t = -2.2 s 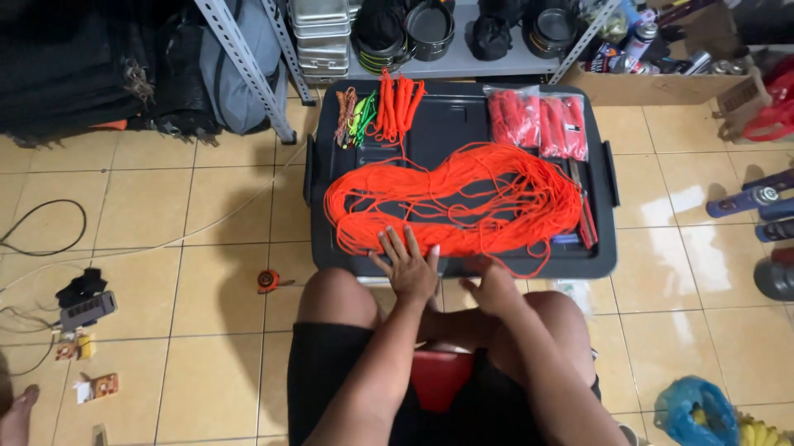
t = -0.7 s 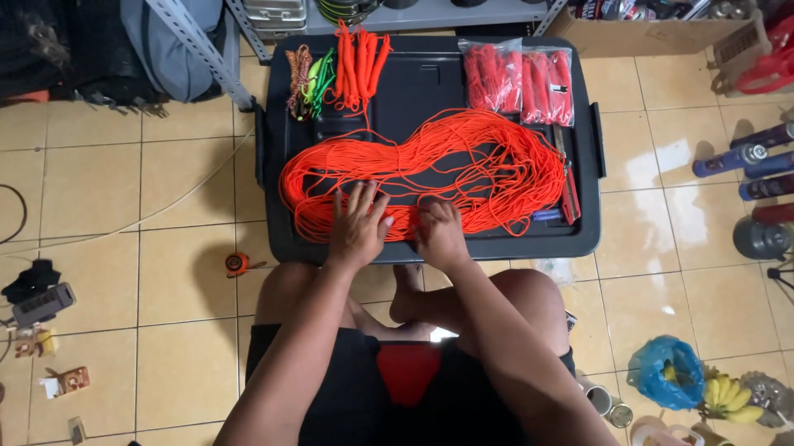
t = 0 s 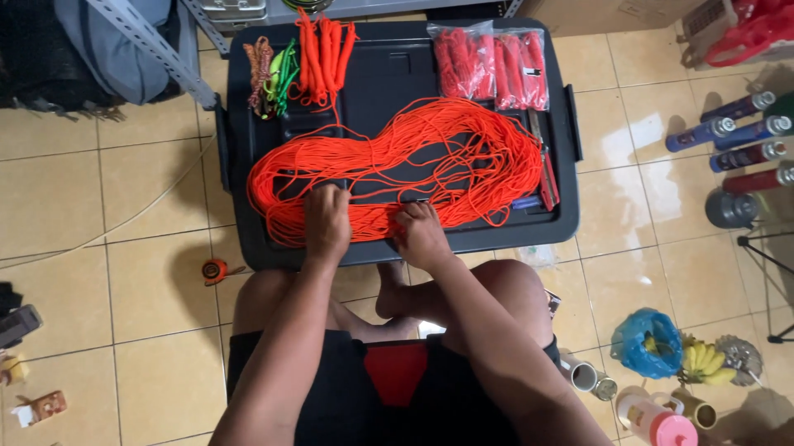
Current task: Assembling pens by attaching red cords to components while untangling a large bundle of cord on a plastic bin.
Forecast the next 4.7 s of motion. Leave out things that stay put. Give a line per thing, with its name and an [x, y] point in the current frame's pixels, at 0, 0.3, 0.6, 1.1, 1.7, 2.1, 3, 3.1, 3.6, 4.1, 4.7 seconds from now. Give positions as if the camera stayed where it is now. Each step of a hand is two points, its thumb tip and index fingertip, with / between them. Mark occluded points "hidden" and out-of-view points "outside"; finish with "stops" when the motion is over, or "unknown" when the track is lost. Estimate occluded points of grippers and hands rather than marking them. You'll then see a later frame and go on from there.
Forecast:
left hand: [346, 199]/[345, 201] [329, 196]/[335, 180] [331, 203]/[346, 188] [363, 223]/[362, 206] [399, 243]/[402, 203] [372, 210]/[378, 203] [252, 186]/[274, 192] [244, 187]/[262, 191] [258, 203]/[263, 206] [298, 210]/[281, 189] [352, 211]/[358, 201]
right hand: [394, 241]/[396, 223] [396, 230]/[399, 215] [393, 221]/[397, 178] [408, 212]/[404, 203] [389, 258]/[389, 261] [392, 252]/[378, 218] [470, 185]/[472, 179] [467, 187]/[469, 185] [522, 186]/[531, 185] [559, 201]/[574, 199] [560, 208]/[578, 200]

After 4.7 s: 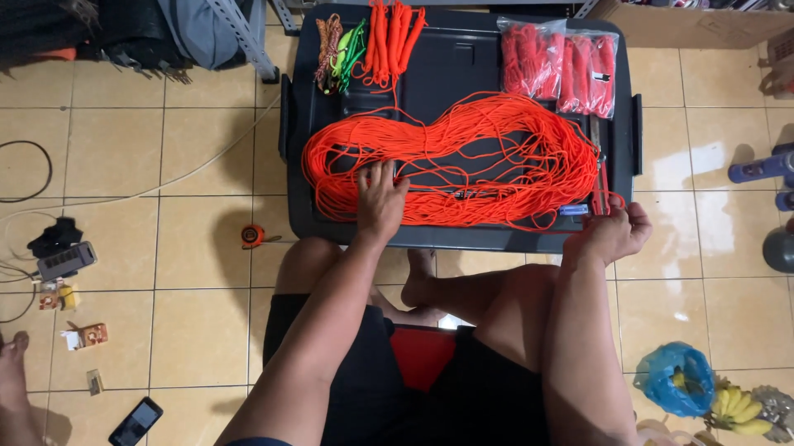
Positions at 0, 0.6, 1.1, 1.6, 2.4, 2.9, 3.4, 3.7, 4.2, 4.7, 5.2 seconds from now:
large coil of orange cord: [449, 161] [449, 161] [447, 162] [450, 162] [447, 160] [445, 165] [426, 172] [435, 166] [440, 165] stops
left hand: [397, 192]/[405, 182] [372, 184]/[387, 177] [354, 174]/[354, 168] [344, 161]/[355, 171] [372, 181]/[373, 170] [343, 180]/[345, 169] [347, 181]/[349, 176] [348, 192]/[350, 188] [304, 171]/[308, 169] [263, 171]/[266, 167] [231, 182]/[233, 176]
right hand: [612, 215]/[633, 210] [623, 192]/[626, 182] [567, 197]/[571, 196] [547, 202]/[547, 201] [422, 227]/[431, 191] [482, 280]/[461, 238] outside/[354, 437] [393, 434]/[336, 436] [390, 415]/[335, 378] [393, 392]/[347, 359] [396, 376]/[357, 345]

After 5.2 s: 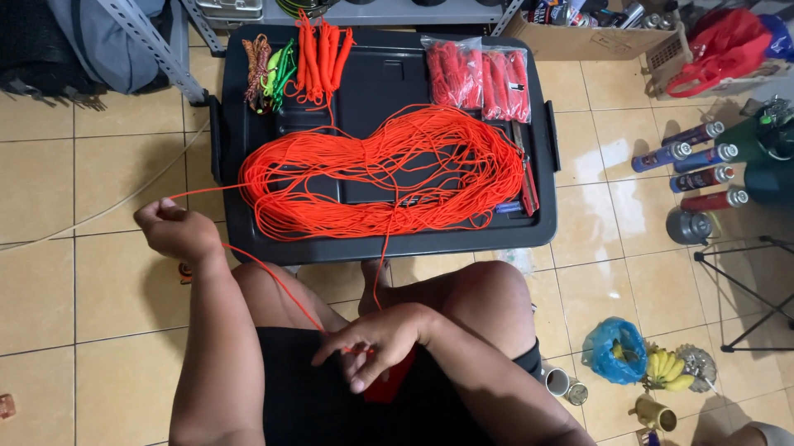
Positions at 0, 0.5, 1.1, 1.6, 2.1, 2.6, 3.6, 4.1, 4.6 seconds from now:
left hand: [162, 211]/[164, 205] [141, 223]/[142, 215] [154, 222]/[153, 209] [159, 187]/[164, 181] [185, 129]/[183, 135] [449, 190]/[450, 204] [453, 187]/[455, 215] [450, 264]/[451, 267] [402, 315]/[400, 315]
right hand: [357, 389]/[315, 365] [411, 249]/[398, 240] [480, 174]/[475, 179] [479, 174]/[477, 176] [488, 176]/[496, 176] [461, 210]/[463, 193] [453, 243]/[450, 232] [483, 168]/[492, 163] [529, 127]/[535, 123]

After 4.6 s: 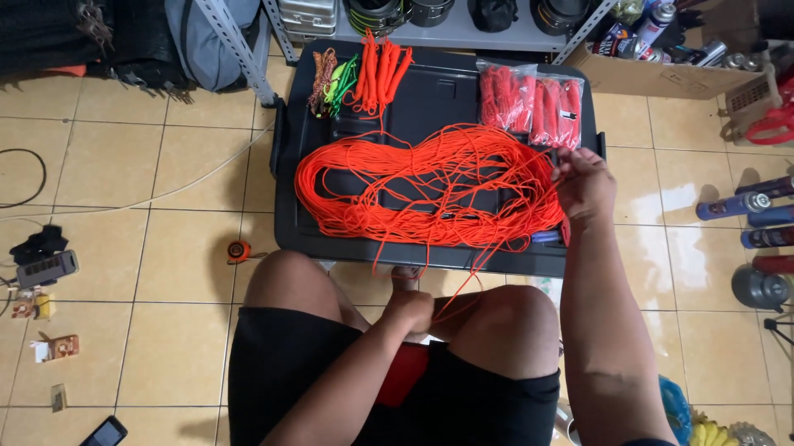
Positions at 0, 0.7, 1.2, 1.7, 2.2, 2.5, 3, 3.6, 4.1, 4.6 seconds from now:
left hand: [420, 321]/[418, 321] [494, 281]/[491, 284] [400, 326]/[401, 317] [451, 234]/[446, 196] [441, 213]/[434, 205] [440, 192]/[425, 161] [427, 247]/[427, 203] [424, 254]/[420, 223] [406, 239]/[398, 222] [423, 240]/[417, 223]
right hand: [572, 155]/[580, 151] [597, 178]/[608, 171] [712, 190]/[742, 195] [738, 218]/[740, 207] [485, 226]/[494, 208] [453, 247]/[463, 226] [456, 245]/[454, 207] [433, 244]/[441, 205] [493, 233]/[500, 204] [508, 245]/[513, 248]

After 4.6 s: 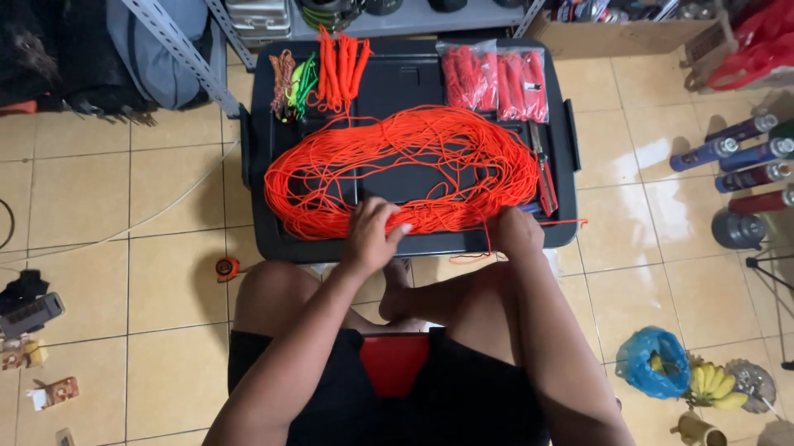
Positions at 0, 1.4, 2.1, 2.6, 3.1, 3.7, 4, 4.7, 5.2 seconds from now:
left hand: [407, 229]/[398, 213] [324, 242]/[322, 241] [442, 260]/[440, 255] [444, 289]/[444, 290] [421, 306]/[419, 305] [338, 222]/[330, 224] [341, 213]/[339, 213] [343, 216]/[332, 194] [279, 208]/[286, 202]
right hand: [491, 223]/[497, 224] [462, 251]/[460, 243] [471, 238]/[467, 233] [514, 198]/[513, 191] [518, 201]/[523, 192] [505, 216]/[503, 210] [459, 231]/[467, 206] [403, 232]/[402, 233] [419, 226]/[417, 224]

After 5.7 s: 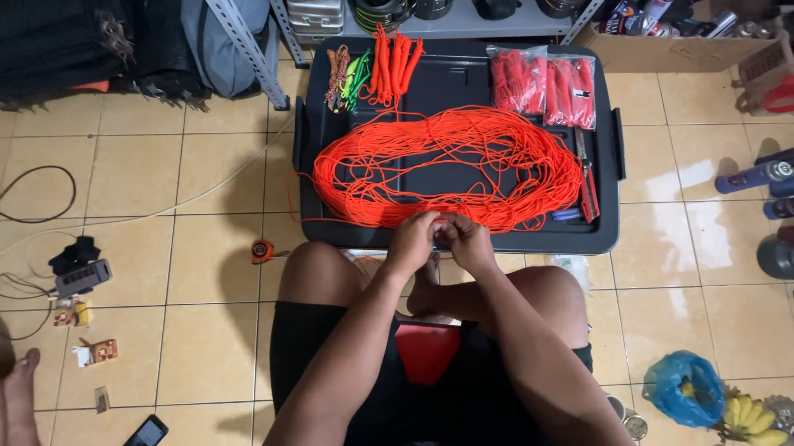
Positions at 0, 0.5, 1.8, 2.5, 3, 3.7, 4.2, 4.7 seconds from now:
left hand: [436, 225]/[439, 216] [308, 197]/[287, 170] [435, 222]/[439, 218] [446, 233]/[453, 206] [350, 189]/[348, 183] [419, 220]/[422, 216] [141, 216]/[138, 205] [421, 216]/[425, 194]
right hand: [439, 224]/[436, 220] [448, 218]/[446, 216] [453, 221]/[450, 219] [455, 222]/[451, 218] [461, 218]/[459, 218] [461, 220]/[458, 221] [460, 219]/[456, 221] [452, 220]/[451, 221]

